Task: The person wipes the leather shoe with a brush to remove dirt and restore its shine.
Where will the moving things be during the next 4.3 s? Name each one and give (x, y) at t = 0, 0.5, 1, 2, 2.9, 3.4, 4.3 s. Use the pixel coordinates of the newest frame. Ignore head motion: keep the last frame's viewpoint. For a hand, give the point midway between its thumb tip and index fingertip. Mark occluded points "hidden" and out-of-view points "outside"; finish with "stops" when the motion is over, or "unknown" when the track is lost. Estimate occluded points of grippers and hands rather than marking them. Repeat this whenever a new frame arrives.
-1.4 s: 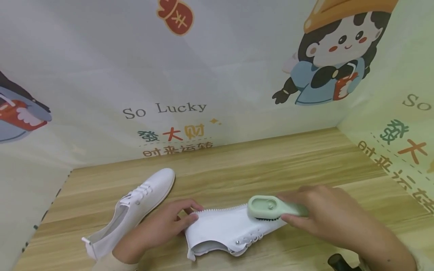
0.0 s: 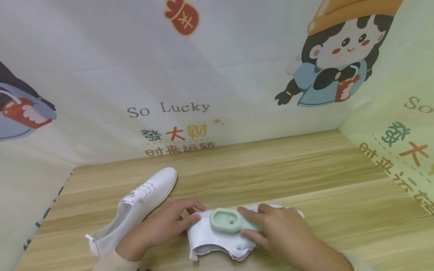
light green shoe brush: (237, 222) (241, 220) (257, 217) (275, 211) (244, 222) (241, 223) (267, 214)
white leather shoe: (231, 237) (232, 237) (234, 232) (235, 228) (233, 237) (232, 238) (235, 230)
right hand: (233, 215) (236, 215) (252, 210) (267, 206) (240, 215) (237, 217) (260, 209)

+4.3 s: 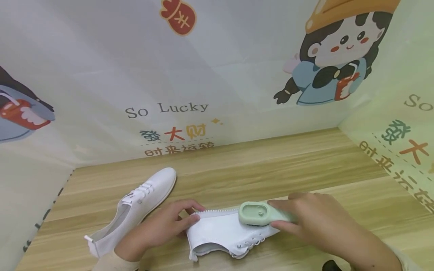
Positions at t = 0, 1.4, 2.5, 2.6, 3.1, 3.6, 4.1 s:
light green shoe brush: (266, 214) (245, 221) (249, 218) (251, 218) (270, 211) (281, 210) (264, 216)
right hand: (259, 209) (241, 214) (245, 212) (247, 211) (265, 207) (273, 205) (258, 211)

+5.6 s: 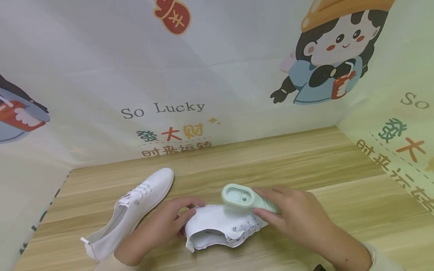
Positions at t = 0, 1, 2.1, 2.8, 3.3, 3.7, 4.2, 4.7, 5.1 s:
light green shoe brush: (250, 199) (265, 180) (267, 180) (267, 182) (264, 186) stops
white leather shoe: (229, 223) (234, 204) (234, 172) (237, 164) stops
white leather shoe: (132, 212) (132, 212) (132, 212) (132, 212) (132, 212) (140, 214) (140, 212) (148, 213) (164, 228)
left hand: (198, 204) (201, 209) (203, 184) (204, 175) (179, 172) (149, 185) (141, 191) (146, 198) (159, 211)
right hand: (245, 197) (258, 178) (261, 178) (260, 180) (257, 183) stops

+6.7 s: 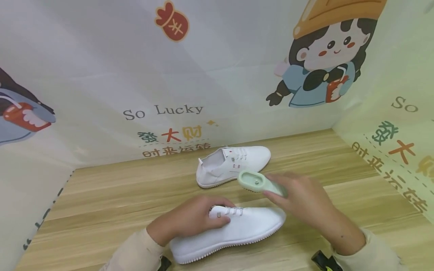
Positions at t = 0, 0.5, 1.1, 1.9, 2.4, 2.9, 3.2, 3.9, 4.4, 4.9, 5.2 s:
light green shoe brush: (262, 184) (250, 189) (250, 187) (253, 184) (254, 183) (254, 184) (258, 191) (245, 200) (214, 221) (206, 225) (208, 225)
white leather shoe: (227, 231) (223, 224) (221, 229) (219, 225) (221, 223) (221, 219) (226, 218) (226, 219) (226, 211) (227, 208) (227, 208)
left hand: (227, 209) (212, 200) (187, 218) (181, 221) (191, 235) (186, 227) (189, 222) (197, 219) stops
right hand: (255, 182) (245, 186) (246, 185) (247, 182) (248, 181) (248, 182) (253, 188) (240, 195) (212, 214) (205, 218) (207, 218)

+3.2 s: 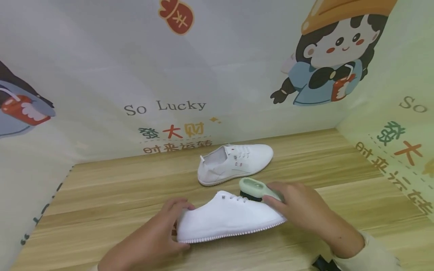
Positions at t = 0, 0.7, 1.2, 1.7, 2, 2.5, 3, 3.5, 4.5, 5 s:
light green shoe brush: (261, 190) (247, 200) (216, 220) (208, 224) (210, 224) (231, 216) (248, 213) (248, 213) (231, 216) (221, 221)
white leather shoe: (229, 218) (228, 220) (231, 212) (232, 209) (232, 209) (227, 229) (226, 224) (226, 224) (227, 230) (231, 208)
left hand: (190, 220) (198, 218) (197, 221) stops
right hand: (255, 187) (243, 194) (214, 213) (207, 217) (209, 216) (229, 208) (243, 206) (242, 206) (227, 209) (218, 214)

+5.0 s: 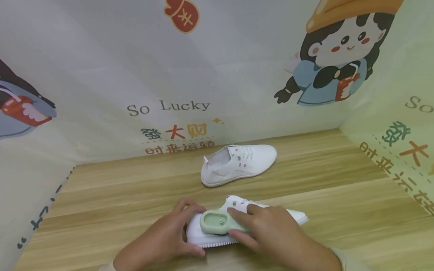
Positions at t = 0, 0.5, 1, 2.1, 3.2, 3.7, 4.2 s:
light green shoe brush: (226, 223) (238, 219) (256, 213) (241, 218) (235, 221) (254, 215) (268, 211)
white leather shoe: (236, 210) (232, 233) (231, 224) (232, 231) (232, 234) (231, 225) (233, 222)
right hand: (223, 216) (233, 211) (250, 206) (236, 210) (231, 213) (247, 207) (258, 205)

